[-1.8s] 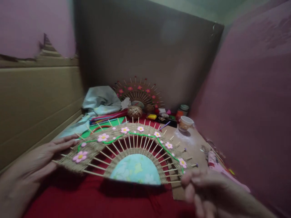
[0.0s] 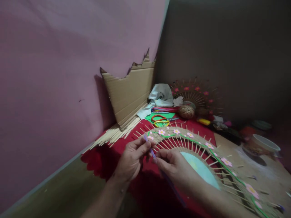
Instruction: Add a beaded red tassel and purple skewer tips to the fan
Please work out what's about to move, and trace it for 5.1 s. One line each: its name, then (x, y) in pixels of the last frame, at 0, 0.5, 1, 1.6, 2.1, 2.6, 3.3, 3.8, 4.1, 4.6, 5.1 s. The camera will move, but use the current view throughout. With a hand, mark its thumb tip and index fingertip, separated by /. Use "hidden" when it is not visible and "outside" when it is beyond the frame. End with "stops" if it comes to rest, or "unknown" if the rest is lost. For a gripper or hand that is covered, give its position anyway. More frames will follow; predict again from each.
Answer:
woven fan with pink flowers and blue center: (193, 153) (187, 151) (182, 148) (184, 151) (183, 152) (184, 151) (185, 151) (184, 150) (185, 151) (185, 151) (184, 142)
purple pipe cleaner: (160, 166) (122, 168) (122, 163) (138, 133) (136, 136) stops
left hand: (152, 143)/(152, 143) (134, 134)/(131, 135) (137, 130)/(136, 134) (137, 135)/(138, 135) (137, 137)/(138, 137) (135, 139)/(137, 140) (133, 134)/(136, 137) (134, 139)/(137, 143) (134, 132)/(137, 134) (136, 139)/(135, 145) (134, 136)/(133, 141)
right hand: (153, 160)/(158, 169) (147, 137)/(145, 140) (140, 135)/(140, 139) (142, 137)/(142, 140) (143, 139)/(137, 138) (142, 138)/(136, 138) (141, 141)/(134, 143) (141, 136)/(136, 139) (141, 138)/(135, 142) (141, 137)/(138, 142) (139, 137)/(136, 140)

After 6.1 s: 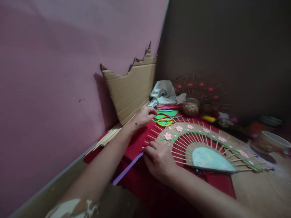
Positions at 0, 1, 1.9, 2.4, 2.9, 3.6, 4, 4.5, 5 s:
purple pipe cleaner: (129, 168) (124, 169) (152, 136) (151, 137) (152, 136) (158, 131) (189, 115) (170, 118) (152, 105)
scissors with red and yellow handles: (166, 119) (151, 106) (117, 178) (121, 177) (121, 177) (121, 173) (152, 126) (159, 117) (159, 117)
left hand: (155, 116)/(157, 115) (143, 113)/(141, 110) (104, 190)/(107, 186) (110, 189)/(110, 187) (115, 183)/(111, 185) (114, 183)/(109, 181) (152, 133)/(145, 129) (169, 117)/(168, 120) (157, 107)/(157, 109)
right hand: (145, 152)/(144, 155) (142, 158)/(145, 158) (147, 149)/(151, 155) (147, 149)/(148, 155) (146, 148)/(147, 153) (151, 142)/(153, 146) (177, 118)/(177, 124) (167, 123)/(171, 118) (149, 149)/(149, 152)

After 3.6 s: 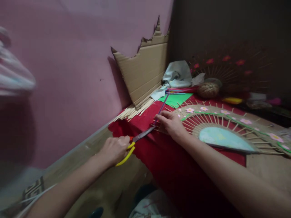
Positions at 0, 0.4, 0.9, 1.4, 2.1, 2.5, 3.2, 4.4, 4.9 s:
woven fan with pink flowers and blue center: (218, 126) (219, 125) (219, 125) (212, 124) (215, 125) (212, 123) (214, 124) (220, 115) (219, 115)
purple pipe cleaner: (162, 107) (195, 90) (177, 98) (159, 86) (165, 91) (165, 91) (171, 91) (158, 93) (158, 104)
scissors with red and yellow handles: (134, 141) (161, 105) (161, 96) stops
left hand: (128, 146)/(125, 145) (159, 112)/(153, 109) (176, 96)/(176, 100) (165, 87)/(164, 90) (169, 94)/(169, 96) (169, 94)/(169, 96) (170, 96)/(169, 97) (157, 99)/(160, 94) (156, 109)/(159, 106)
right hand: (156, 116)/(158, 121) (181, 94)/(182, 100) (173, 101)/(178, 97) (155, 123)/(154, 125) (151, 128)/(152, 131) (157, 116)/(157, 120) (156, 120)/(156, 122) (163, 102)/(162, 105) (165, 101)/(163, 96)

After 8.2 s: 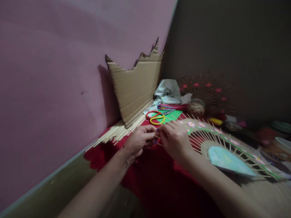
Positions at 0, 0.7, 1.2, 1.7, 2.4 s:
woven fan with pink flowers and blue center: (217, 145) (221, 145) (225, 144) (222, 145) (222, 146)
purple pipe cleaner: (156, 134) (149, 139) (152, 137) (152, 137) (150, 139)
scissors with red and yellow handles: (160, 116) (162, 116) (158, 111) (123, 141) (135, 139)
left hand: (162, 134)/(157, 136) (158, 115)/(157, 113) (152, 116)/(149, 112) (119, 152)/(115, 155) (131, 147)/(124, 151)

